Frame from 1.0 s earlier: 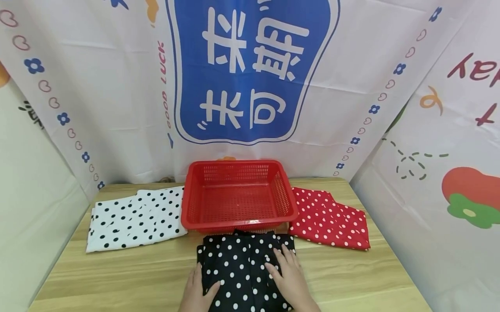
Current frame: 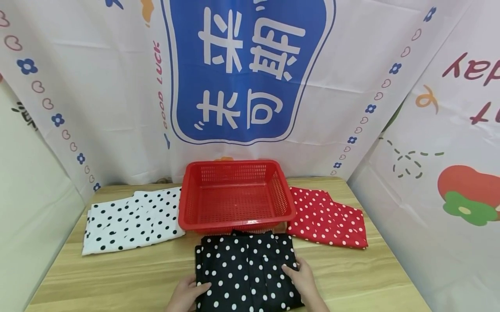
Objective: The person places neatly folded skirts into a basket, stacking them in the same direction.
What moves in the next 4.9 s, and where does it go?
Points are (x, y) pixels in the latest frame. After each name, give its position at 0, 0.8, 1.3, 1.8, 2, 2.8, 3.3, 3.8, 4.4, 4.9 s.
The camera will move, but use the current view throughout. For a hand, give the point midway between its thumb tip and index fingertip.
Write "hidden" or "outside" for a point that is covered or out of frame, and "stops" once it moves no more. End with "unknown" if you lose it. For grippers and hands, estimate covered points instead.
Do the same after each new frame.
folded black skirt with white polka dots: (246, 271) (246, 273) (248, 276) (249, 273) (251, 271) (248, 255) (246, 245) (244, 233) (242, 219) (240, 209)
left hand: (201, 279) (195, 285) (194, 288) unknown
right hand: (282, 260) (280, 260) (285, 263) (290, 256) (291, 252) (289, 235) (285, 226) (280, 217) (277, 205) (273, 197)

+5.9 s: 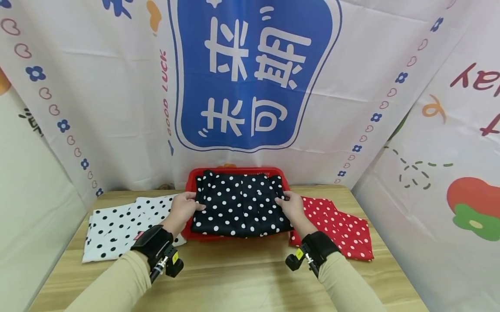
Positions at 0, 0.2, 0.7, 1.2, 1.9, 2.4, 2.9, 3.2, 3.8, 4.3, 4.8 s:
left hand: (194, 201) (195, 197) (196, 195) (200, 200) (198, 202) (196, 199) (197, 199) (199, 195) (201, 192) (198, 198) (201, 211)
right hand: (272, 196) (271, 193) (268, 189) (267, 193) (267, 196) (269, 196) (266, 194) (264, 192) (265, 193) (264, 196) (265, 208)

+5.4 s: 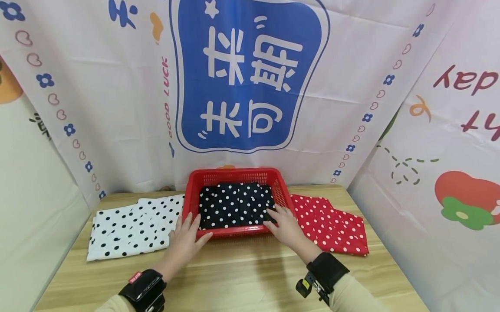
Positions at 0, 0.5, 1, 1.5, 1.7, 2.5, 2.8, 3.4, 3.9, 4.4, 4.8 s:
folded white skirt with black polka dots: (137, 228) (137, 228) (137, 228) (137, 228) (137, 228) (137, 226) (136, 232) (134, 241) (134, 252) (132, 252) (133, 259)
left hand: (199, 224) (199, 234) (196, 254) (179, 251) (170, 246) (157, 234) (157, 242) (156, 253) (156, 261) (152, 247) (153, 254)
right hand: (260, 216) (262, 224) (264, 238) (264, 249) (264, 255) (264, 265) (263, 266) (260, 267) stops

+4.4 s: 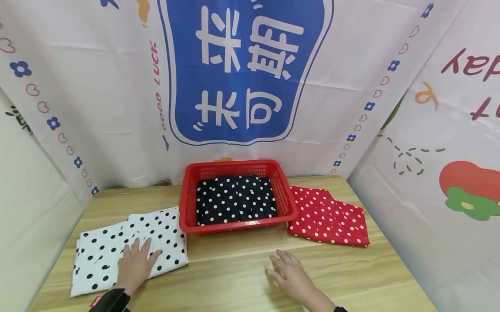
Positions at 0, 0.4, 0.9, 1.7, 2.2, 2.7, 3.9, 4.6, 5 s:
folded white skirt with black polka dots: (129, 250) (130, 257) (130, 262) (128, 272) (128, 273) (129, 281) (152, 295) (172, 290) (176, 289)
left hand: (149, 244) (150, 252) (151, 256) (149, 266) (147, 257) (149, 262) (168, 280) (187, 279) (189, 280)

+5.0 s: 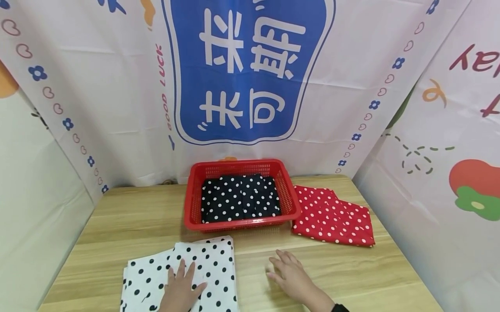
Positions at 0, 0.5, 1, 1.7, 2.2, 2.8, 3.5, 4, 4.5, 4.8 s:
folded white skirt with black polka dots: (180, 284) (200, 282) (208, 279) (222, 275) (233, 274) (239, 272) (243, 274) (247, 274) (252, 268) (251, 257)
left hand: (194, 276) (213, 275) (220, 274) (232, 271) (242, 271) unknown
right hand: (262, 266) (263, 268) (263, 267) (265, 268) (266, 269) (282, 258) (282, 260) (290, 259) (299, 250) (298, 239)

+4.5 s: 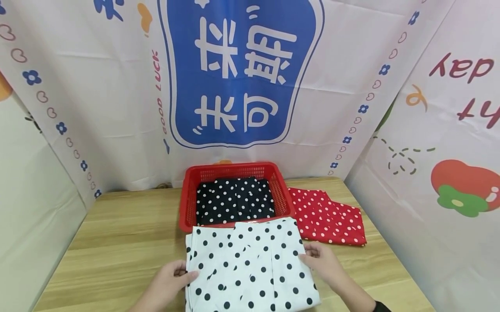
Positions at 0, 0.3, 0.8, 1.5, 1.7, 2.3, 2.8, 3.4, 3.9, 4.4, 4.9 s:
folded white skirt with black polka dots: (248, 268) (247, 257) (244, 236) (239, 213) (238, 209) (234, 198) (234, 192) (235, 193) (234, 199) stops
left hand: (191, 270) (191, 259) (191, 241) (188, 217) (188, 212) (186, 199) (188, 191) (194, 194) (195, 196) (192, 199) (192, 204)
right hand: (293, 250) (292, 239) (285, 219) (277, 200) (275, 196) (269, 186) (267, 182) (265, 184) (266, 188) stops

